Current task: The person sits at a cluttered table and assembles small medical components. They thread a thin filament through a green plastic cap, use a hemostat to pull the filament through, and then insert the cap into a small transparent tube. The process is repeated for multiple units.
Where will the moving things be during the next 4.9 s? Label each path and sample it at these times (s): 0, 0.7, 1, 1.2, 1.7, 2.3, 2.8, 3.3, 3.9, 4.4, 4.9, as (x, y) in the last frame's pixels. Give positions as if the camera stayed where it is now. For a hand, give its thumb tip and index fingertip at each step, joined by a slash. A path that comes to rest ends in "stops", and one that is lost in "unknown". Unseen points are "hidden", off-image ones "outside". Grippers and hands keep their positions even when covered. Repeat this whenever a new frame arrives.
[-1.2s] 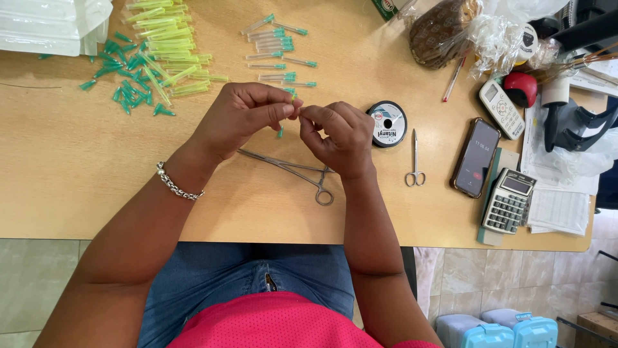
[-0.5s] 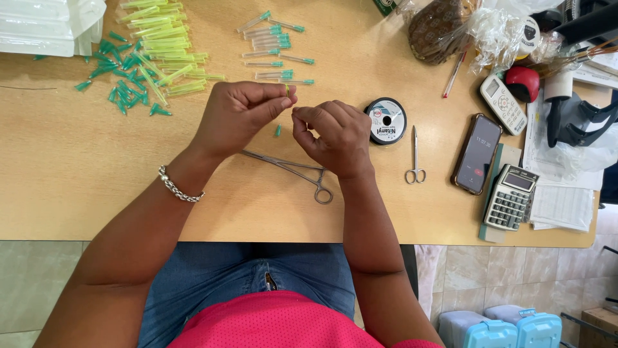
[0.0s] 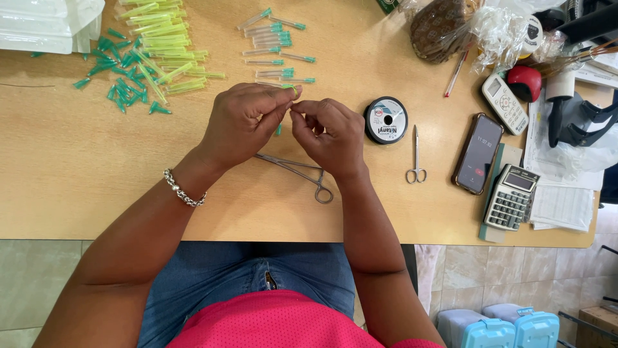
small needle with yellow-green plastic hub: (295, 92) (301, 112) (296, 126) (297, 137) (294, 122) (298, 110) (297, 113) (286, 114) (289, 114) (292, 111) (290, 107)
left hand: (289, 100)/(301, 93) (291, 119)/(302, 114) (295, 141)/(292, 119) (292, 151)/(291, 121) (289, 131)/(296, 105) (291, 108)/(292, 104) (288, 119)/(288, 118) (284, 113)/(286, 112) (289, 120)/(287, 115) (270, 107)/(264, 107) (277, 103)/(279, 104)
right hand: (296, 110)/(296, 110) (304, 108)/(316, 86) (299, 135)/(303, 77) (297, 147)/(293, 101) (298, 116)/(297, 117) (309, 103)/(307, 104) (270, 133)/(283, 90) (283, 117)/(283, 101) (293, 114)/(292, 115) (308, 107)/(306, 109) (313, 107)/(310, 109)

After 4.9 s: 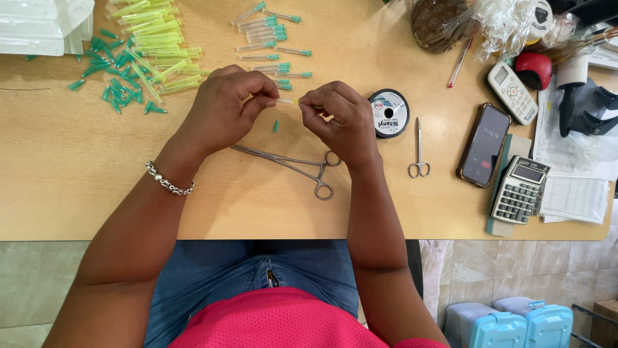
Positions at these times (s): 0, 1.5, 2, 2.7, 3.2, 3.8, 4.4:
left hand: (272, 98)/(274, 98) (281, 97)/(281, 97) (271, 101)/(291, 98) (290, 108)/(286, 107) (288, 98)/(295, 104) (284, 101)/(292, 100) (280, 95)/(290, 96)
right hand: (308, 101)/(305, 103) (289, 108)/(293, 90) (303, 99)/(305, 81) (289, 113)/(291, 99) (294, 106)/(296, 101) (292, 100)/(295, 92) (296, 96)/(293, 90)

